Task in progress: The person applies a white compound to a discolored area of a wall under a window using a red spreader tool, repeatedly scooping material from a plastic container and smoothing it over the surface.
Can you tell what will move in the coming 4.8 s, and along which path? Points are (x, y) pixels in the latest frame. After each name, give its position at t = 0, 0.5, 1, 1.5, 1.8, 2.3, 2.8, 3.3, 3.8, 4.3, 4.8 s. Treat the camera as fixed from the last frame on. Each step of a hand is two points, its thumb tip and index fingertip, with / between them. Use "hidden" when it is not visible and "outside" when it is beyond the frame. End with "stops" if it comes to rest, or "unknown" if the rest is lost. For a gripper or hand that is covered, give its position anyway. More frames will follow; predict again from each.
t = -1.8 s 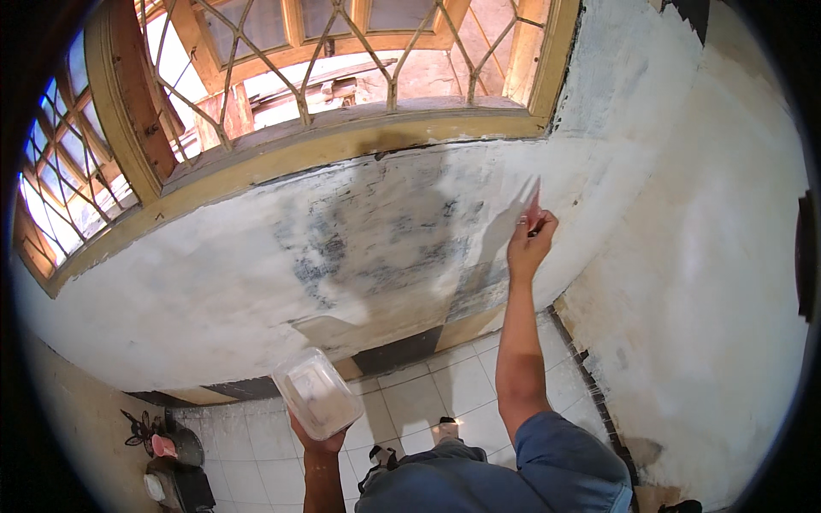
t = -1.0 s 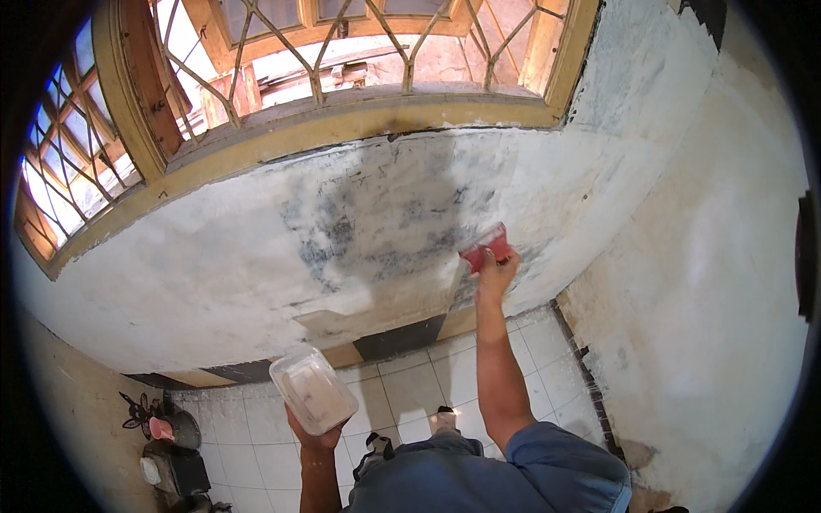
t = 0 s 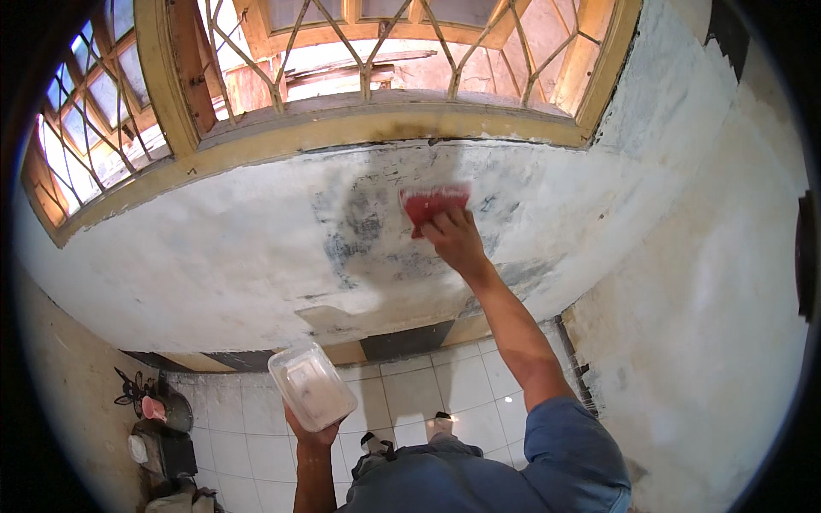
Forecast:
red plastic spreader: (435, 206) (445, 232) (432, 291) (383, 334) (389, 335) (402, 327) (420, 302) (411, 280) (362, 194) (385, 255) (353, 194)
clear plastic container of white compound: (312, 386) (330, 376) (368, 355) (366, 354) (370, 355) (377, 345) (378, 319) (361, 323) (306, 369) (309, 374) (306, 376)
left hand: (288, 391)/(307, 374) (302, 378)/(324, 359) (338, 358)/(360, 335) (331, 356)/(358, 332) (332, 356)/(364, 334) (340, 344)/(374, 324) (343, 321)/(376, 303) (339, 324)/(361, 306) (279, 375)/(299, 349) (281, 380)/(301, 354) (279, 383)/(301, 359)
right hand: (431, 240)/(429, 234) (450, 255)/(448, 252) (454, 295)/(450, 287) (403, 331)/(391, 294) (407, 331)/(401, 292) (415, 320)/(418, 285) (435, 303)/(436, 280) (421, 286)/(415, 276) (375, 185)/(371, 189) (398, 254)/(389, 245) (362, 184)/(358, 199)

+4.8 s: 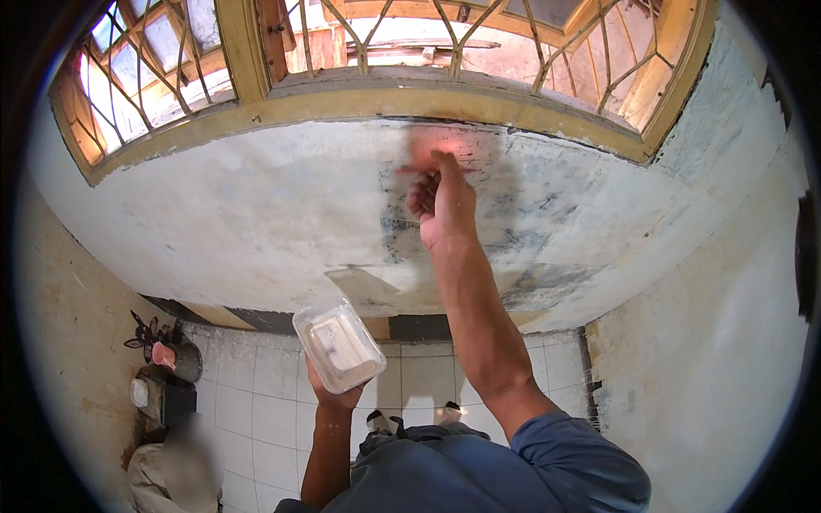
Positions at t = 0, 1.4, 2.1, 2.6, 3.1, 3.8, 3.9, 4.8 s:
red plastic spreader: (425, 167) (486, 180) (535, 172) (472, 201) (539, 181) (472, 209) (491, 184) (461, 285)
clear plastic container of white compound: (339, 344) (344, 344) (360, 337) (373, 335) (384, 335) (372, 343) (377, 341) (353, 356)
left hand: (310, 346)/(337, 326) (316, 344)/(343, 327) (341, 341)/(361, 322) (354, 338)/(368, 318) (382, 345)/(380, 322) (352, 346)/(369, 327) (357, 345)/(369, 326) (343, 366)/(350, 342)
right hand: (436, 158)/(429, 172) (490, 210)/(494, 206) (528, 205)/(530, 199) (471, 218)/(475, 220) (533, 207)/(534, 202) (470, 235)/(473, 230) (475, 220)/(481, 212) (450, 293)/(457, 284)

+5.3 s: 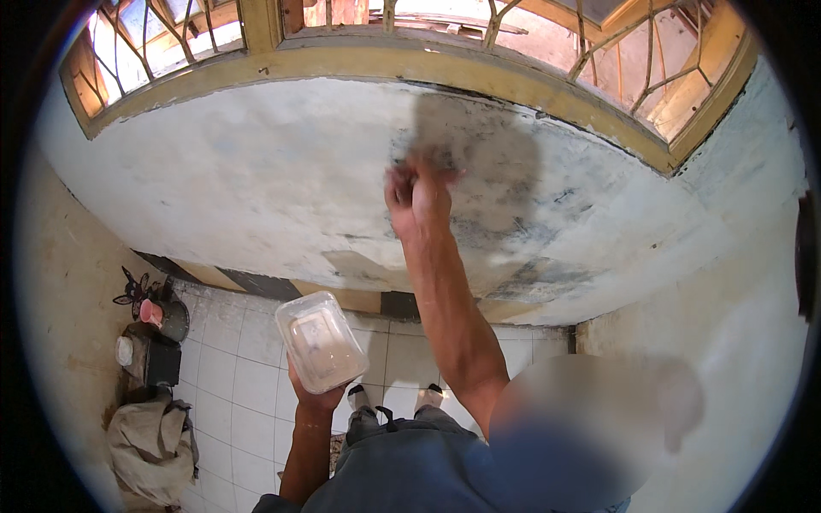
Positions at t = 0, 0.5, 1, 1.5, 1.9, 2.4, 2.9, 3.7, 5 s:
red plastic spreader: (436, 173) (413, 252) (419, 219) (464, 159) (544, 241) (386, 200) (390, 200) (412, 164) (397, 220)
clear plastic container of white compound: (321, 341) (318, 345) (323, 341) (328, 336) (325, 337) (304, 340) (302, 347) (312, 346) (322, 342)
left hand: (302, 346)/(320, 325) (296, 352)/(314, 331) (295, 346)/(319, 326) (303, 338)/(327, 320) (331, 353)/(326, 320) (312, 358)/(307, 326) (309, 364)/(304, 333) (310, 361)/(313, 331) (310, 348)/(322, 326)
right hand: (412, 166)/(417, 165) (405, 251)/(411, 243) (413, 229)/(416, 222) (455, 149)/(458, 151) (523, 239)/(533, 229) (377, 222)/(388, 213) (386, 218)/(386, 212) (407, 206)/(407, 205) (385, 236)/(398, 231)

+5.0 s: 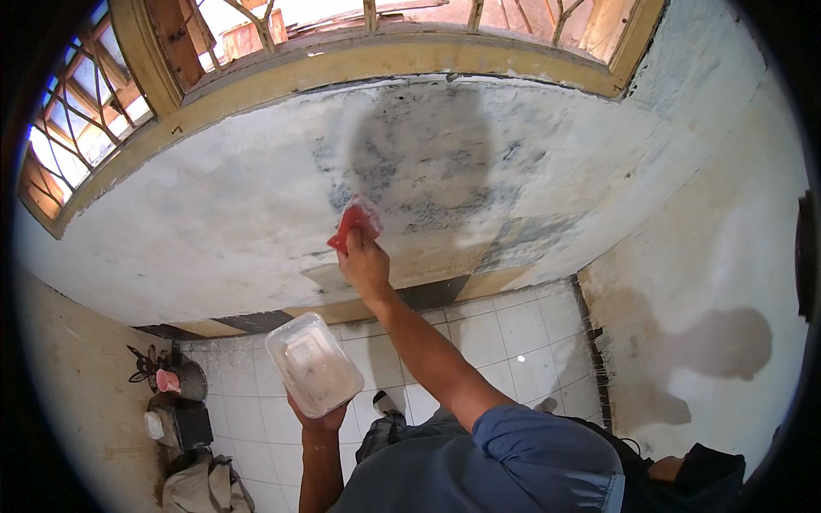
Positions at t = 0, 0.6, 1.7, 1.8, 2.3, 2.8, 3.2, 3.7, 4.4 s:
red plastic spreader: (355, 224) (450, 218) (366, 307) (368, 305) (371, 300) (385, 299) (424, 276) (442, 255) (439, 214)
clear plastic container of white compound: (314, 364) (320, 372) (337, 329) (341, 328) (341, 322) (361, 318) (374, 310) (334, 324) (326, 344)
left hand: (303, 374)/(311, 349) (316, 381)/(313, 357) (299, 332)/(330, 302) (299, 331)/(335, 299) (297, 323)/(340, 294) (319, 315)/(361, 294) (343, 313)/(367, 290) (310, 337)/(327, 313) (302, 355)/(319, 331)
right hand: (349, 244)/(359, 235) (432, 224)/(441, 219) (375, 300)/(381, 289) (379, 296)/(384, 285) (384, 284)/(379, 279) (402, 285)/(393, 278) (441, 274)/(433, 264) (447, 265)/(449, 263) (455, 201)/(449, 206)

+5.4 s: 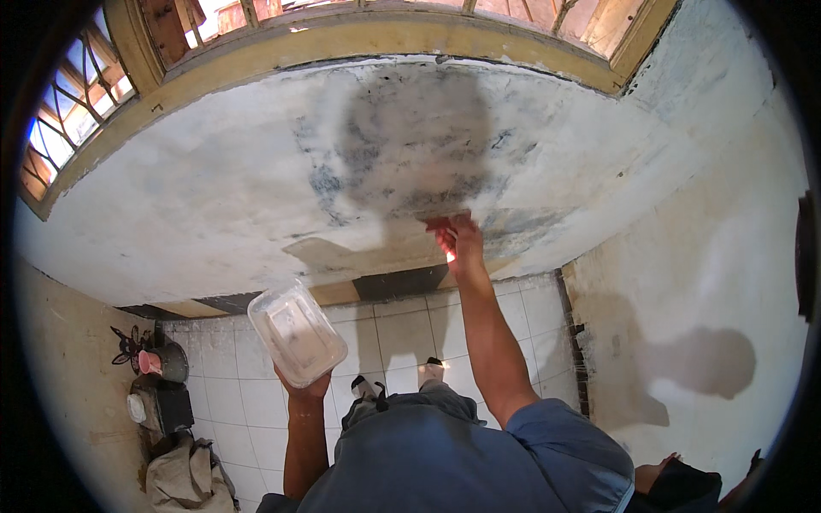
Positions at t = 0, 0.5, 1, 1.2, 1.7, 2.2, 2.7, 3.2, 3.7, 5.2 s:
red plastic spreader: (446, 224) (498, 154) (484, 194) (506, 158) (521, 221) (315, 227) (353, 263) (369, 239) (420, 207) (356, 231)
clear plastic container of white compound: (296, 333) (303, 333) (317, 330) (318, 330) (317, 344) (277, 389) (289, 387) (293, 382) (308, 370) (314, 379)
left hand: (275, 342)/(291, 319) (278, 342)/(295, 319) (291, 338)/(311, 315) (292, 338)/(312, 315) (294, 344)/(309, 319) (258, 401)/(274, 371) (265, 396)/(285, 369) (271, 391)/(290, 364) (284, 374)/(303, 349) (294, 385)/(311, 363)
right hand: (451, 216)/(452, 213) (521, 155)/(512, 153) (490, 186)/(487, 188) (512, 146)/(507, 148) (516, 229)/(525, 226) (296, 243)/(312, 233) (360, 265)/(367, 261) (381, 248)/(385, 237) (438, 206)/(435, 199) (341, 241)/(353, 230)

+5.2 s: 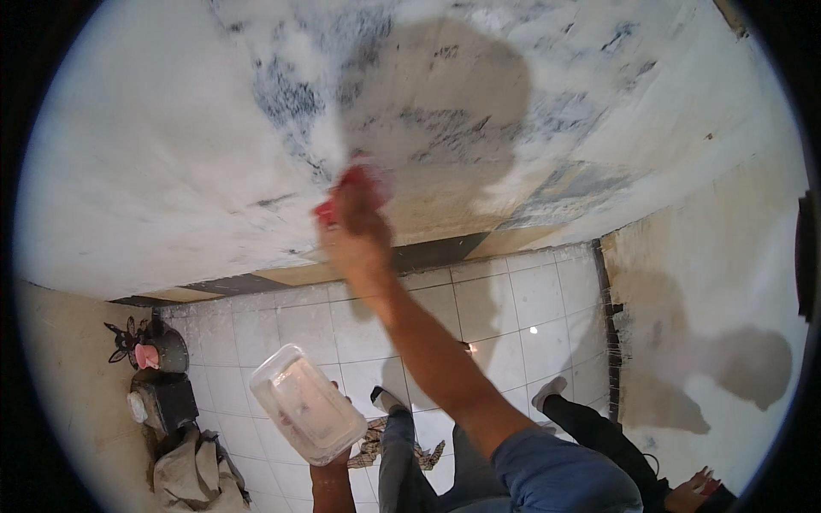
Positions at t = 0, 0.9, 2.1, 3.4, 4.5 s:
red plastic spreader: (355, 192) (272, 167) hidden (307, 124) (226, 212)
clear plastic container of white compound: (308, 405) (323, 398) (232, 449) (229, 456) (242, 475)
left hand: (281, 415)/(302, 382) (305, 403)/(321, 379) (207, 460)/(213, 422) (207, 465)/(217, 437) (231, 488)/(230, 450)
right hand: (332, 210)/(349, 192) (237, 203)/(245, 194) unknown

